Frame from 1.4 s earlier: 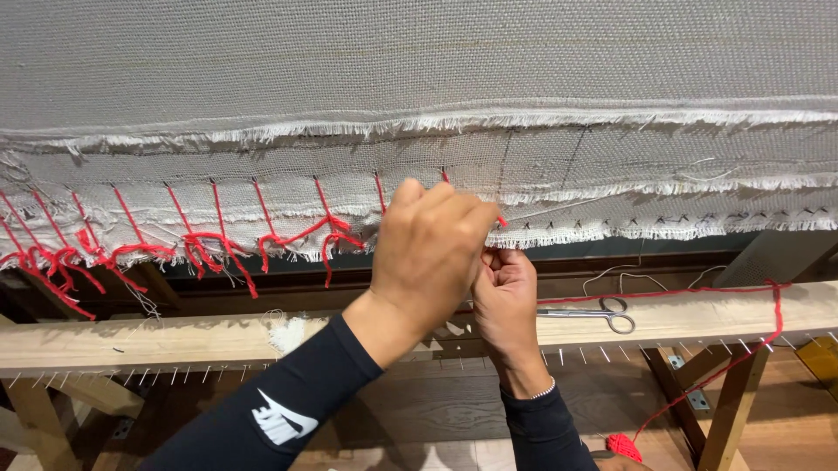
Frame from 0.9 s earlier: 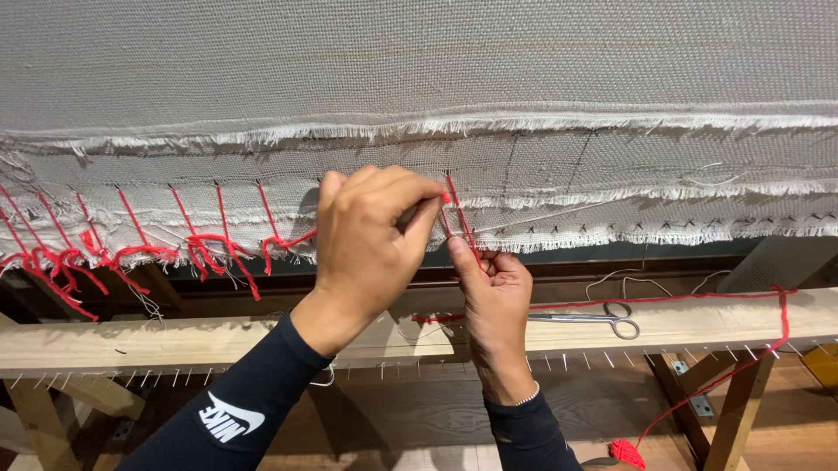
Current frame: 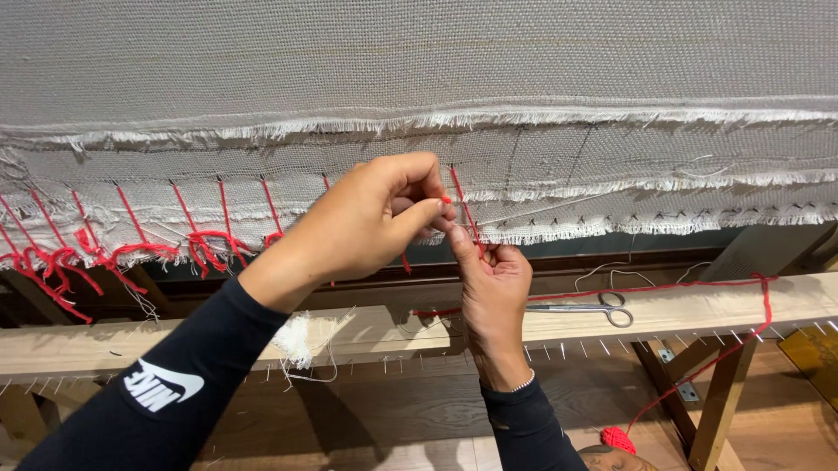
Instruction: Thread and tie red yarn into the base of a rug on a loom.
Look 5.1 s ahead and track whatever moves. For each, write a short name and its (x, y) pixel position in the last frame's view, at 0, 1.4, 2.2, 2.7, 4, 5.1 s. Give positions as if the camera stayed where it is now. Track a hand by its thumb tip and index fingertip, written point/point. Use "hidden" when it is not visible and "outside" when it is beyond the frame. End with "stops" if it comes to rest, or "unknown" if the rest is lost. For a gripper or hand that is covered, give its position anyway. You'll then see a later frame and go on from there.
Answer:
short red yarn strand: (469, 220) (472, 226) (470, 233) (471, 241) (444, 237) (433, 251)
left hand: (446, 209)/(433, 212) (442, 214)/(440, 197) (443, 230)/(442, 225) (442, 238)/(438, 233) (409, 237)/(416, 234) (410, 242)/(408, 237)
right hand: (461, 230)/(459, 232) (460, 234)/(460, 230) (470, 248)/(463, 248) (487, 252)/(484, 273) (433, 272)/(427, 277) (429, 282)/(437, 255)

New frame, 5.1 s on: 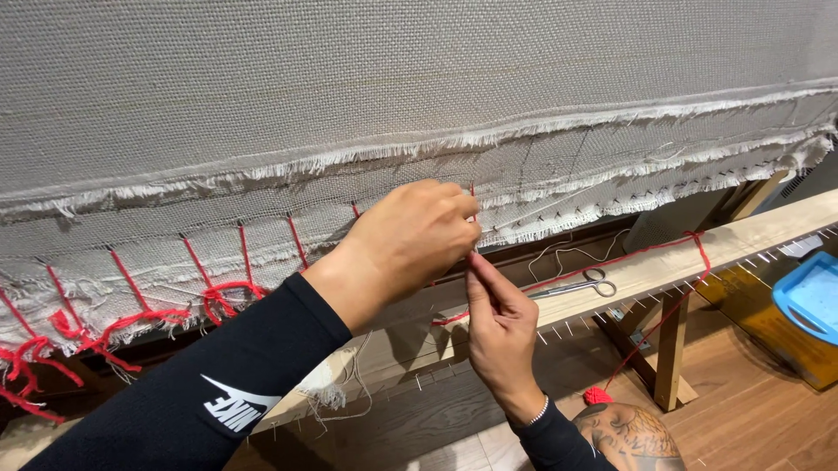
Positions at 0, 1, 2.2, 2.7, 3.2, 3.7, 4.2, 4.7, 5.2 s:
short red yarn strand: (474, 246) (472, 229) (473, 219) (473, 226) (474, 234) (473, 243) (462, 250) (466, 234) (465, 225)
left hand: (455, 240)/(451, 236) (442, 242)/(440, 243) (446, 251)/(439, 250) (448, 246)/(449, 245) (450, 244)/(448, 245) (446, 248)/(448, 245) (440, 240)/(447, 237) (441, 246)/(443, 243) (442, 253)/(423, 255)
right hand: (471, 276)/(472, 250) (509, 245)/(472, 228) (488, 220)/(517, 216) (494, 217)/(525, 217) (515, 265)/(492, 240) (490, 291)/(472, 253) (462, 283)/(459, 255) (490, 259)/(460, 236) (508, 231)/(472, 226)

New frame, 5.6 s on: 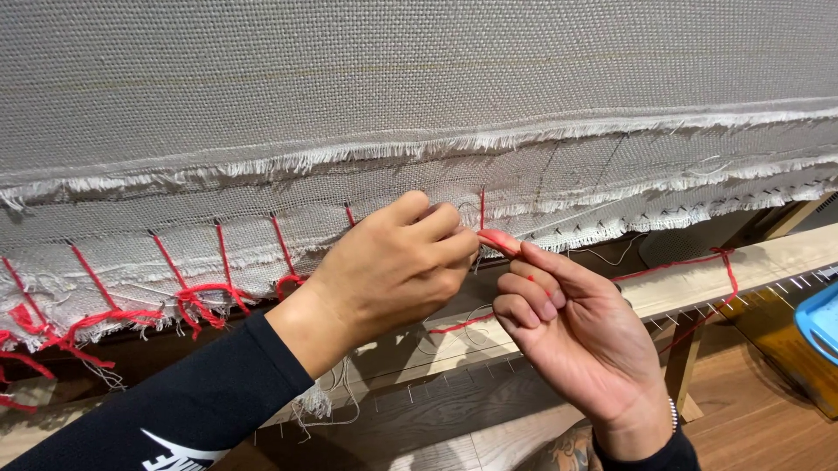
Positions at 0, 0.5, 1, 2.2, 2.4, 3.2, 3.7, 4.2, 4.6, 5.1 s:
short red yarn strand: (486, 234) (481, 240) (482, 226) (469, 235) (470, 223) (475, 224) (479, 225) (477, 226) (476, 241) (481, 244)
left hand: (452, 264)/(431, 266) (446, 265)/(427, 265) (448, 267)/(433, 268) (447, 268)/(433, 269) (445, 274)/(428, 278) (449, 273)/(437, 267) (450, 266)/(454, 244) stops
right hand: (541, 246)/(498, 238) (542, 265)/(533, 238) (509, 196)/(513, 176) (505, 239)/(483, 216) (519, 219)/(462, 188) (529, 249)/(515, 223) (534, 254)/(527, 219) (536, 261)/(512, 222) (550, 302)/(519, 264) (528, 311)/(500, 277)

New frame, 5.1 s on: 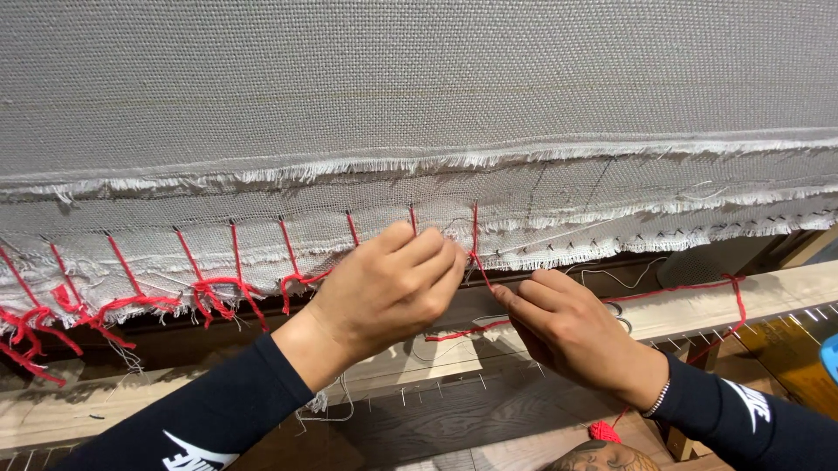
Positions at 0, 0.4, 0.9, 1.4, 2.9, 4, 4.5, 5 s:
short red yarn strand: (474, 255) (476, 255) (485, 255) (491, 260) (484, 254) (485, 260) (486, 262) (479, 257)
left hand: (444, 274)/(445, 252) (446, 288)/(440, 282) (463, 289)/(452, 286) (478, 247)/(482, 248) (471, 289)/(464, 276) (486, 282)/(489, 275) (476, 282)/(482, 277) (466, 277)/(475, 270)
right hand: (520, 323)/(494, 288) (507, 322)/(492, 298) (507, 321)/(500, 298) (511, 323)/(505, 300) (508, 316)/(504, 301) (494, 325)/(488, 318) (505, 297)/(503, 275) (486, 276)/(481, 259)

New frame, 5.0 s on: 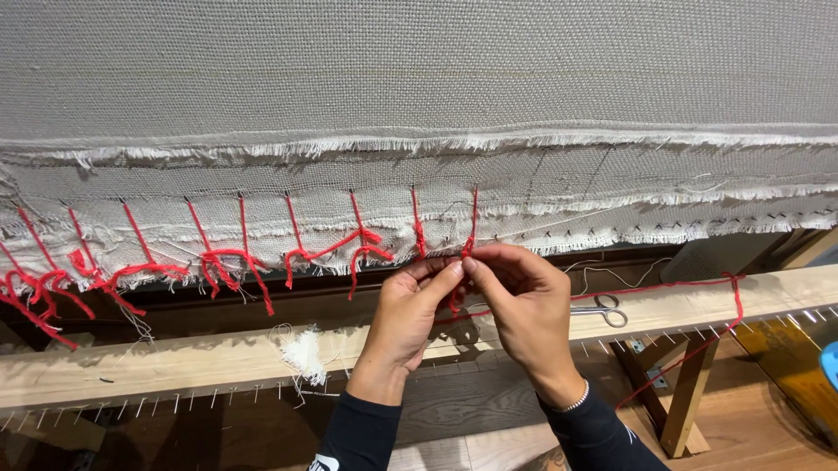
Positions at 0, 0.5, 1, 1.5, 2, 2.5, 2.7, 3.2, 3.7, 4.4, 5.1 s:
left hand: (456, 268)/(464, 262) (459, 268)/(467, 264) (463, 270)/(472, 268) (460, 269)/(457, 263) (454, 269)/(449, 265) (423, 263)/(426, 248) (420, 257)/(423, 253) (413, 250)/(421, 250) (425, 275)/(434, 253) (461, 275)/(464, 252) (454, 261)/(451, 250)
right hand: (472, 267)/(469, 250) (473, 255)/(486, 262) (484, 256)/(503, 262) (488, 272)/(509, 264) (500, 261)/(527, 262) (505, 256)/(535, 273) (502, 260)/(533, 276) (501, 261)/(532, 274) (511, 262)/(537, 276) (500, 259)/(519, 246) (490, 248)/(504, 227)

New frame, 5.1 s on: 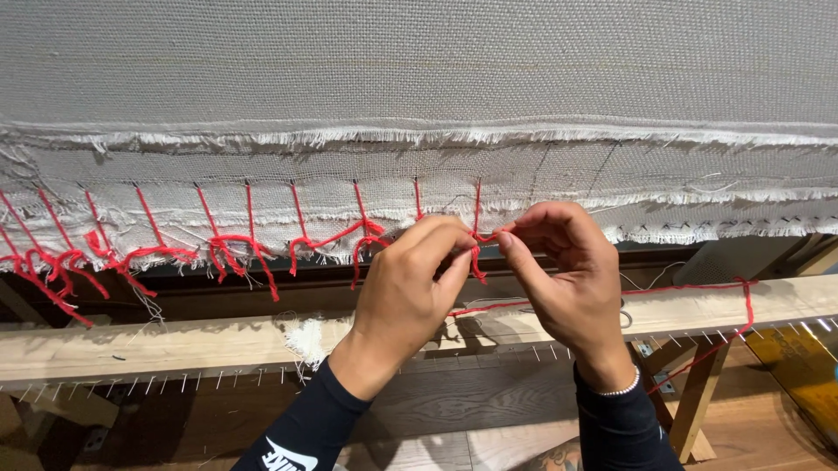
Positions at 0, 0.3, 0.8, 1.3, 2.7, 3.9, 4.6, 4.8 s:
left hand: (470, 252)/(468, 241) (473, 253)/(474, 238) (472, 244)/(472, 226) (466, 238)/(471, 222) (461, 230)/(463, 218) stops
right hand: (507, 240)/(522, 219) (505, 235)/(520, 215) (486, 238)/(500, 213) (493, 252)/(497, 213) (480, 225)/(478, 206) (473, 244)/(474, 222) (471, 242)/(480, 216) (473, 242)/(483, 216)

